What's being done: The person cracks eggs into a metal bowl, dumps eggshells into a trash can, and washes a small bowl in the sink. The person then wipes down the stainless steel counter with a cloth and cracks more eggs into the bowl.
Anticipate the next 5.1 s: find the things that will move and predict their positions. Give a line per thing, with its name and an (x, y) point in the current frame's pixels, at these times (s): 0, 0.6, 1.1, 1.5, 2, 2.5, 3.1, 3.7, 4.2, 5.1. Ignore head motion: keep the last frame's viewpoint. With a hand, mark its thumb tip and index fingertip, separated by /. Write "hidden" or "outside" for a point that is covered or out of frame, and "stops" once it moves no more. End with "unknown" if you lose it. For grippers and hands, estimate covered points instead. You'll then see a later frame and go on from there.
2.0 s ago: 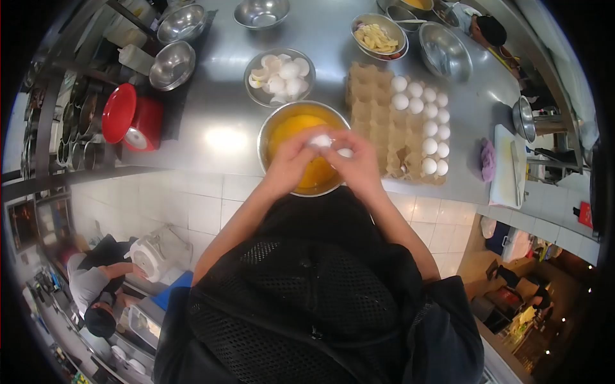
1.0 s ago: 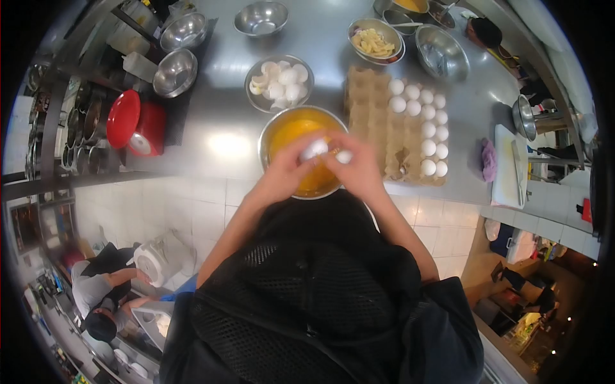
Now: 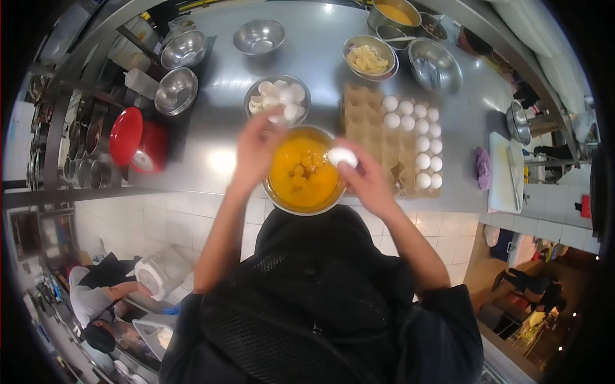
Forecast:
small steel bowl: (278, 101) (278, 101) (278, 101) (278, 101) (278, 101) (278, 101) (278, 101) (264, 83) (441, 176) (509, 258)
white egg: (342, 157) (315, 164) (321, 168) (320, 166) (315, 164) (265, 111) hidden hidden hidden hidden
left hand: (282, 131)/(280, 104) (311, 166)/(315, 151) (313, 170)/(321, 153) (306, 172)/(317, 152) (309, 172)/(321, 147) (268, 113)/(262, 97) (243, 111)/(238, 103) (235, 89)/(239, 91) (423, 166)/(423, 161) (501, 239)/(496, 238)
right hand: (338, 165)/(335, 144) (317, 173)/(318, 153) (323, 173)/(322, 156) (321, 172)/(319, 154) (331, 173)/(320, 155) (356, 166)/(360, 142) (394, 175)/(399, 157) (411, 230)/(422, 218) (453, 271)/(455, 266) (507, 271)/(507, 274)

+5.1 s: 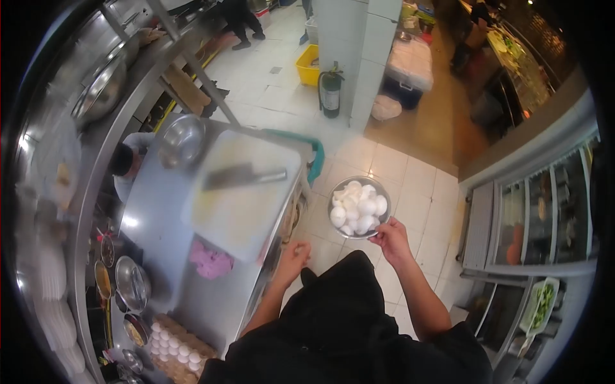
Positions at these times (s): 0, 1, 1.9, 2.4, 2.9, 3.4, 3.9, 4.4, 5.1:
small steel bowl: (359, 206) (285, 139) (309, 146) (339, 198) (295, 315) outside outside outside outside
left hand: (307, 243)/(307, 243) (360, 316)/(361, 320) (382, 312)/(383, 316) (409, 328)/(408, 326) (438, 365)/(436, 361) (476, 361)/(474, 359) outside outside/(516, 380) outside
right hand: (377, 224)/(383, 225) (300, 137)/(298, 134) (319, 149)/(319, 149) (345, 204)/(343, 203) (302, 310)/(303, 308) outside outside outside outside

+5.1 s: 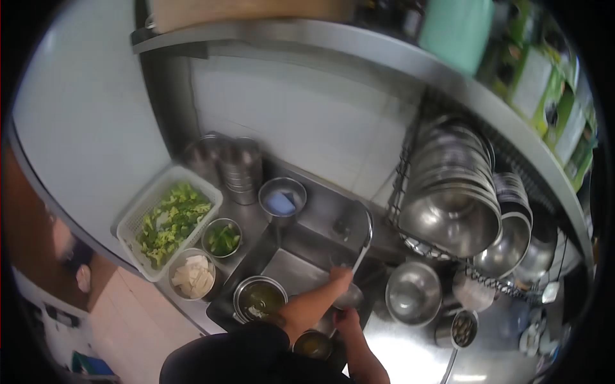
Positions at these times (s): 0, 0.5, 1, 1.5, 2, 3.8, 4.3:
small steel bowl: (347, 295) (336, 283) (353, 290) (360, 285) (337, 290) (341, 290) (298, 309)
left hand: (349, 268)/(347, 268) (319, 282)/(319, 284) (330, 285)/(330, 285) (346, 290)/(346, 275) (333, 289)/(335, 288) (346, 240)/(350, 239) (263, 284)/(281, 284)
right hand: (345, 303)/(343, 304) (354, 282)/(354, 280) (339, 276)/(340, 275) (360, 284)/(357, 281) (340, 283)/(344, 282) (355, 302)/(357, 280) (318, 332)/(316, 309)

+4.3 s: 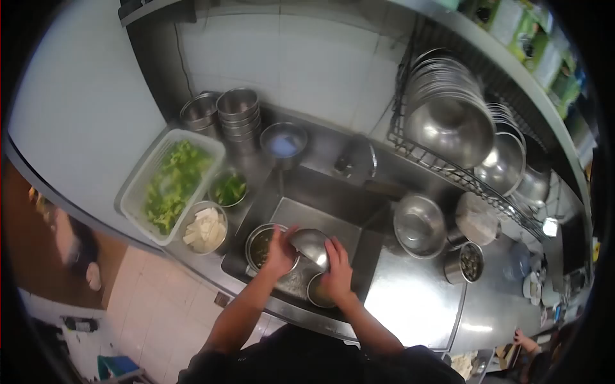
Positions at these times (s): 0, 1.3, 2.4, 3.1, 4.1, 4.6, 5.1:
small steel bowl: (311, 249) outside hidden hidden hidden hidden hidden

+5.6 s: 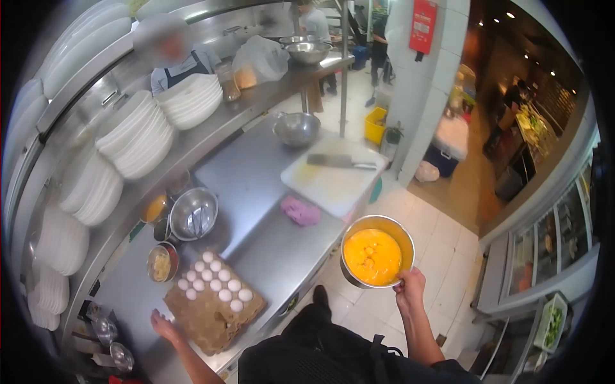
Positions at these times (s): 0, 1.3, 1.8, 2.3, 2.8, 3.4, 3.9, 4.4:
large metal bowl of cracked eggs: (377, 252) (356, 169) (357, 168) (356, 169) (354, 176) (357, 153) (357, 147) (357, 147)
steel cleaver: (338, 161) (338, 161) (338, 161) (333, 153) (315, 153) (309, 158) stops
left hand: (156, 307)/(159, 306) (309, 67)/(300, 67) (274, 66)/(264, 70) (348, 175)/(338, 178) (347, 184)/(348, 189) (352, 162)/(353, 166) (327, 174)/(322, 174) (304, 212)/(289, 205)
right hand: (398, 271)/(405, 269) (375, 169)/(379, 167) (375, 165)/(380, 163) (373, 156)/(369, 148) (336, 143)/(325, 140) (373, 138)/(375, 140) (374, 124)/(375, 124) (330, 181)/(323, 177)

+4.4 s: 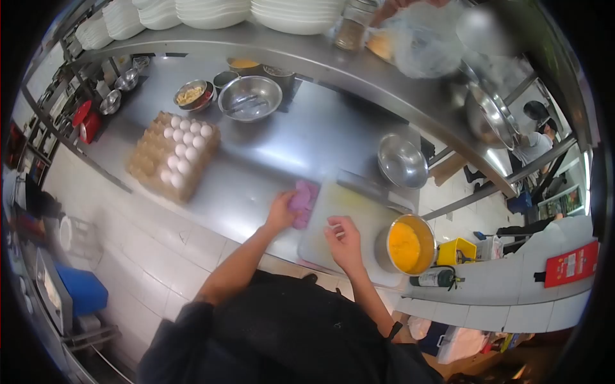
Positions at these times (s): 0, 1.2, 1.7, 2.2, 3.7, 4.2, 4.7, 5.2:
purple cloth: (303, 203) (347, 156) (334, 120) (308, 136) (308, 136) (303, 123) (238, 212) (282, 240)
left hand: (294, 210)/(295, 191) (176, 203)/(168, 209) (176, 200)/(170, 208) (177, 202)/(168, 205) (178, 202)/(168, 203) (178, 204)/(168, 204) (132, 176)/(128, 176) (155, 127)/(162, 134)
right hand: (328, 229)/(331, 217) (350, 148)/(351, 142) (328, 108)/(321, 103) (315, 142)/(303, 130) (305, 134)/(310, 127) (286, 126)/(295, 116) (231, 220)/(233, 219) (276, 241)/(277, 236)

